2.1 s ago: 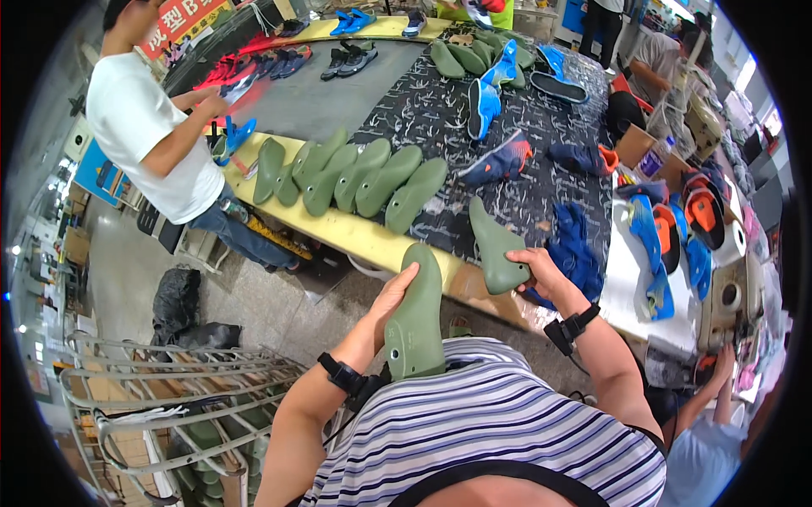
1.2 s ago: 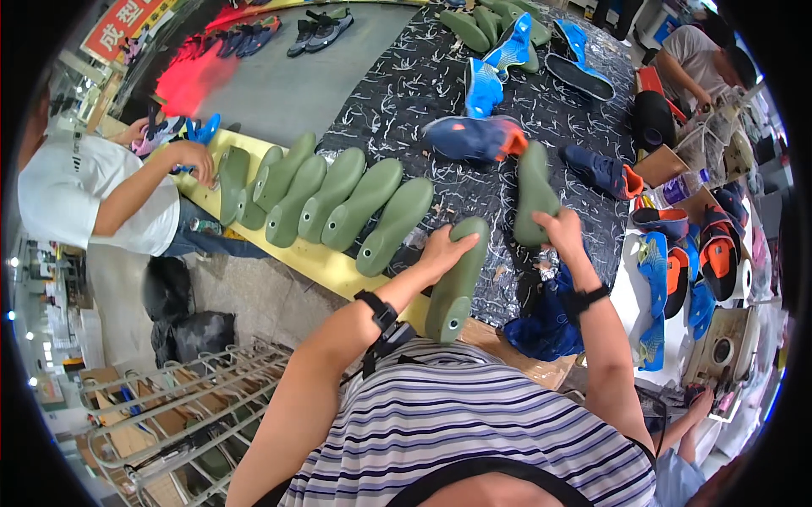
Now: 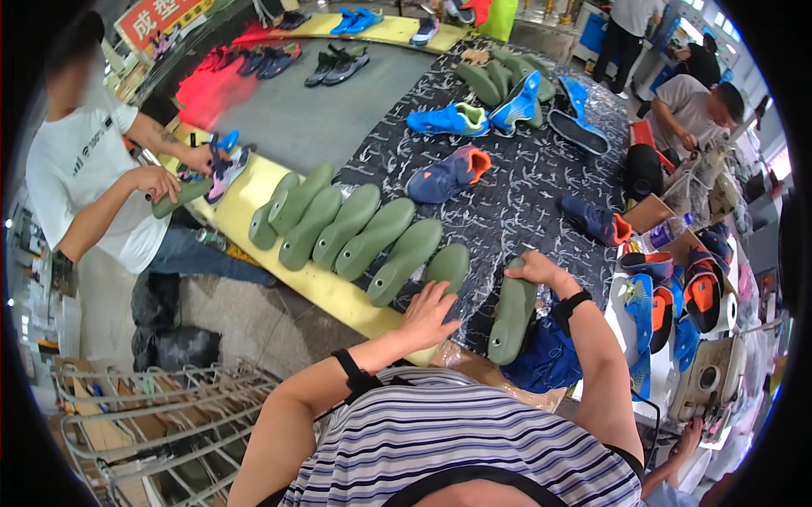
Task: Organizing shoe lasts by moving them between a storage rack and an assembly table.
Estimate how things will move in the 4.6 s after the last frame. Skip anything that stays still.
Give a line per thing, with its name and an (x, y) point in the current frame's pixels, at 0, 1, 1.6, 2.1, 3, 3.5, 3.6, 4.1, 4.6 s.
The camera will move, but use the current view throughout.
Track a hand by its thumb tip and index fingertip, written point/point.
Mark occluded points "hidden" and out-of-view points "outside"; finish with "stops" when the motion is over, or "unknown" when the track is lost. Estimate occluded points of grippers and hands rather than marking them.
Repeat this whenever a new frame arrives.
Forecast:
green shoe last: (441, 276) (454, 273) (437, 272) (434, 292) stops
green shoe last: (513, 312) (574, 109) (547, 127) hidden hidden hidden hidden hidden hidden
left hand: (452, 316)/(452, 297) (446, 311)/(454, 301) (433, 313)/(435, 295) (346, 420)/(337, 410) unknown
right hand: (507, 274)/(521, 267) (559, 151)/(555, 147) (458, 342)/(453, 344) (415, 374)/(413, 374) (306, 481)/(311, 477) (286, 468)/(289, 466) (287, 486)/(289, 484) outside outside

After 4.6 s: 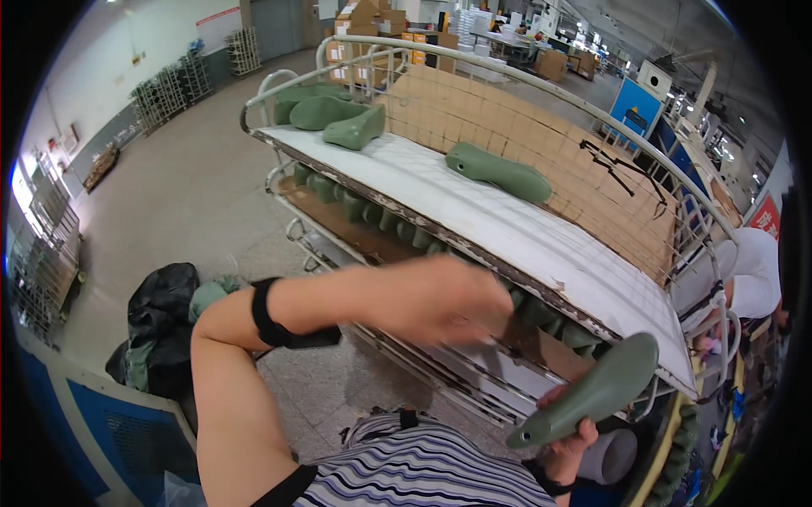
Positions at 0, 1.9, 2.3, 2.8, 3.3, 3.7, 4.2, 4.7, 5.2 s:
green shoe last: (589, 393) (500, 393) (497, 406) (501, 414) (517, 452) (536, 505) outside outside outside
green shoe last: (324, 113) (355, 120) (375, 127) (368, 141) (374, 142) (528, 432) outside outside outside
left hand: (479, 341)/(509, 312) (351, 130)/(344, 119) (368, 137)/(384, 119) (385, 147)/(384, 140) (371, 138)/(384, 119) (500, 415)/(517, 376) outside outside outside
right hand: (586, 423)/(574, 375) (497, 406)/(494, 392) (490, 420)/(489, 408) (501, 427)/(494, 414) (520, 468)/(508, 454) outside/(533, 503) outside outside outside

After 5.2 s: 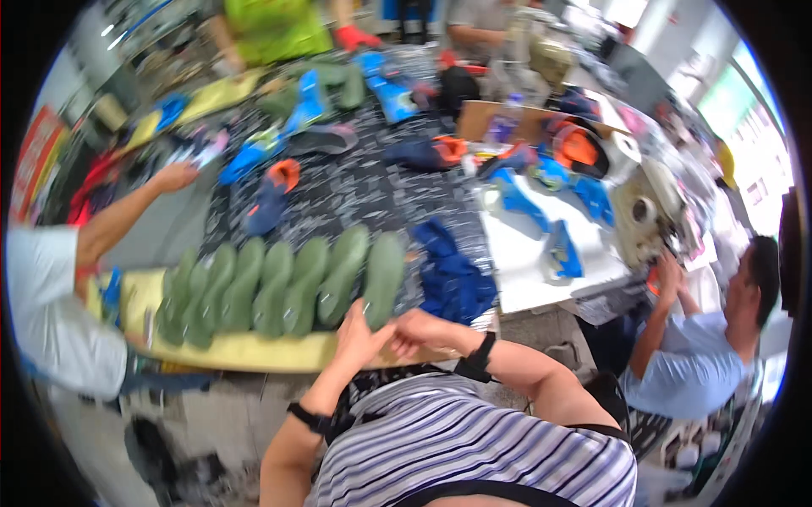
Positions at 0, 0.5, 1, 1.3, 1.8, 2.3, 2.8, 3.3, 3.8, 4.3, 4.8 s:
green shoe last: (383, 279) (375, 310) (417, 322) (397, 250) (346, 107) hidden hidden hidden hidden hidden hidden
green shoe last: hidden hidden (181, 289) (181, 289) (181, 289) (181, 289) (181, 289) (181, 289) (181, 289) (162, 283) (133, 304)
green shoe last: hidden hidden (196, 312) (196, 312) (196, 312) (196, 312) (196, 312) (196, 312) (194, 307) (179, 286) (147, 298)
left hand: (386, 325)/(361, 300) (363, 335)/(355, 315) (353, 302)/(346, 278) (345, 298)/(333, 271) (354, 302)/(338, 278) (345, 297)/(325, 273) (323, 429)/(296, 426) (262, 390)/(240, 381) (211, 328)/(190, 322) (189, 297)/(178, 299) (224, 292)/(204, 287)
right hand: (387, 319)/(388, 339) (375, 258)/(387, 259) (453, 342)/(439, 341) (425, 266)/(414, 268) (363, 121)/(358, 128) (404, 313)/(401, 315) (357, 296)/(343, 268) (327, 292)/(325, 269) (341, 272)/(341, 264) (352, 275)/(351, 269) (345, 278)/(344, 270)

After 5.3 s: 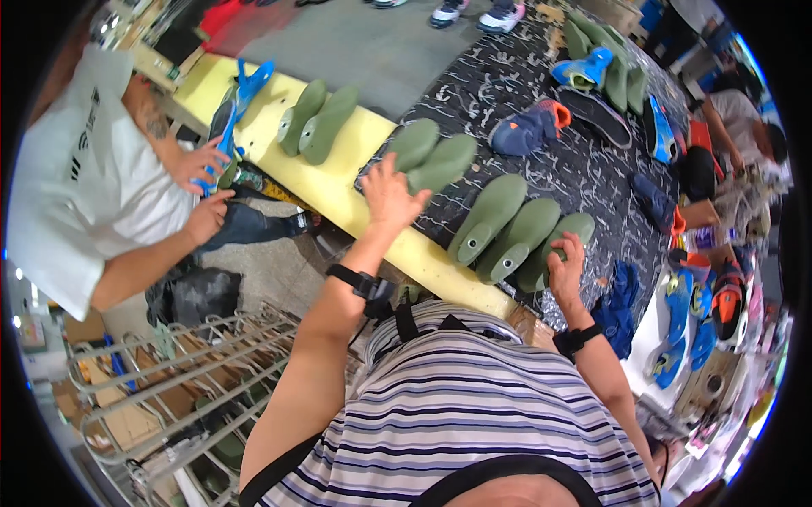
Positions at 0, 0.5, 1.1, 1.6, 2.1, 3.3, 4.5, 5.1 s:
green shoe last: (518, 240) (518, 240) (426, 170) (414, 163) stops
green shoe last: (556, 251) (556, 248) (457, 194) (443, 188) stops
green shoe last: (406, 150) (338, 143) (338, 143) (338, 143) (338, 143) hidden hidden hidden
green shoe last: (438, 169) (374, 135) (374, 135) (374, 135) (374, 135) hidden hidden hidden
green shoe last: (487, 219) (487, 219) (402, 154) (405, 156) (405, 156) hidden hidden hidden
dark blue cloth: (618, 308) (618, 308) (618, 308) (618, 308) (610, 308) (595, 316) stops
left hand: (424, 192)/(400, 180) (468, 210)/(454, 172) (393, 178)/(397, 169) (491, 247)/(499, 222) (560, 273)/(564, 249) (462, 333)/(464, 318) outside outside
right hand: (555, 257)/(555, 246) (548, 250)/(554, 239) (425, 195)/(428, 187) (575, 281)/(591, 259) (607, 320)/(623, 312) (597, 283)/(603, 267) (340, 448)/(332, 443) (343, 487)/(340, 480)

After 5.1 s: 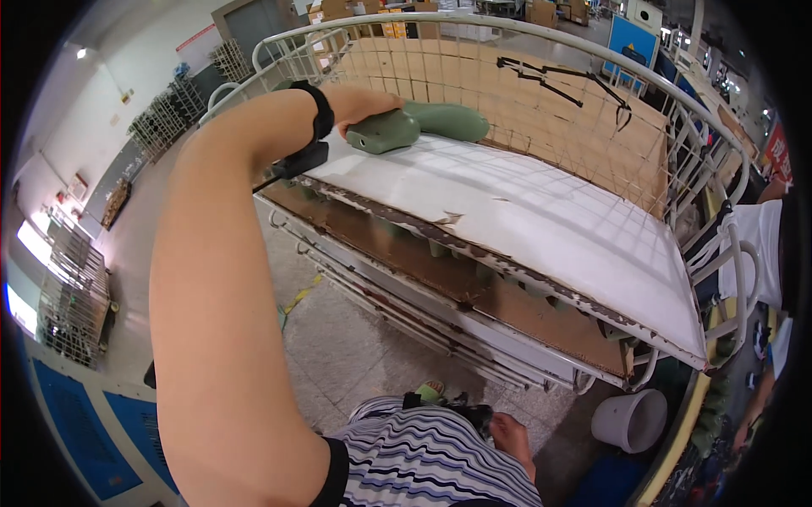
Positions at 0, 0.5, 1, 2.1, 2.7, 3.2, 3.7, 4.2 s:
green shoe last: (382, 131) (379, 223) (454, 349) (421, 395) (418, 461) outside outside outside
green shoe last: hidden hidden hidden hidden hidden (386, 253) (563, 453) (638, 496)
left hand: (409, 107)/(388, 118) (383, 257)/(403, 152) (316, 117)/(322, 83) (310, 181)/(322, 168) (474, 225)/(466, 210) (322, 236)/(351, 234) (566, 421)/(561, 434) (646, 477)/(638, 485)
right hand: (494, 423)/(496, 415) (443, 374)/(432, 322) (442, 360)/(460, 339) (419, 397)/(422, 389) (417, 468)/(420, 452) outside outside/(558, 503) outside

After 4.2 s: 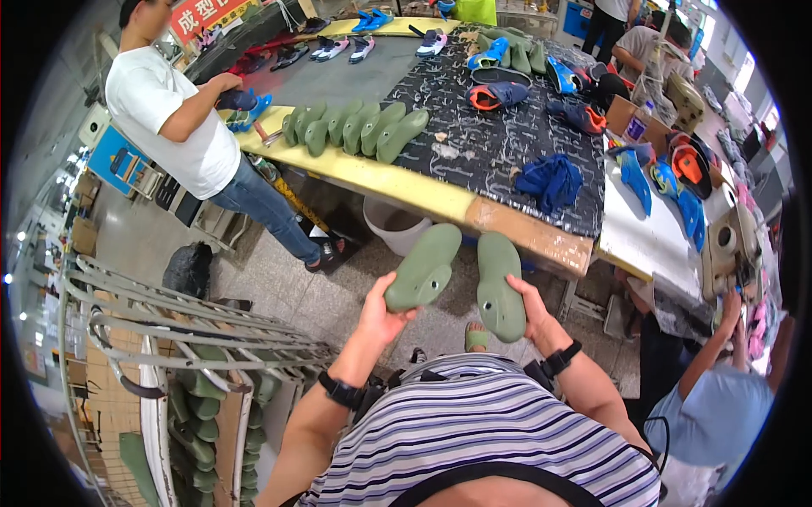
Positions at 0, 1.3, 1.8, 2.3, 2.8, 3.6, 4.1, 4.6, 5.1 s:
green shoe last: (402, 134) (402, 134) (402, 134) (402, 134) (402, 134) (402, 134) (428, 135) (445, 145) (445, 145)
green shoe last: (500, 286) (485, 166) (485, 166) (485, 166) (485, 166) (485, 166) (450, 148) hidden hidden
green shoe last: (424, 267) (432, 137) (434, 137) (433, 138) (432, 137) (430, 135) hidden hidden hidden
navy and orange shoe: (497, 95) (497, 95) (438, 103) (362, 85) (362, 85) (362, 85) (362, 85) (362, 85) hidden
navy and orange shoe: (577, 115) (575, 120) (472, 88) (412, 94) stops
navy and orange shoe: (500, 76) (500, 76) (500, 76) (495, 79) (453, 94) (385, 77) (385, 77) (385, 77) hidden
left hand: (390, 274)/(406, 274) (451, 164)/(444, 155) (451, 167)/(447, 155) (450, 166)/(447, 155) (447, 166)/(445, 154) (443, 163)/(439, 146) (421, 154)/(415, 135) (402, 202)/(385, 188) (280, 388)/(269, 385)
right hand: (509, 275)/(487, 281) (590, 134)/(599, 126) (481, 101)/(487, 98) (515, 66)/(525, 71) (468, 104)/(482, 97) (509, 140)/(512, 149) (436, 152)/(443, 163) (433, 201)/(437, 203) (382, 290)/(386, 291)

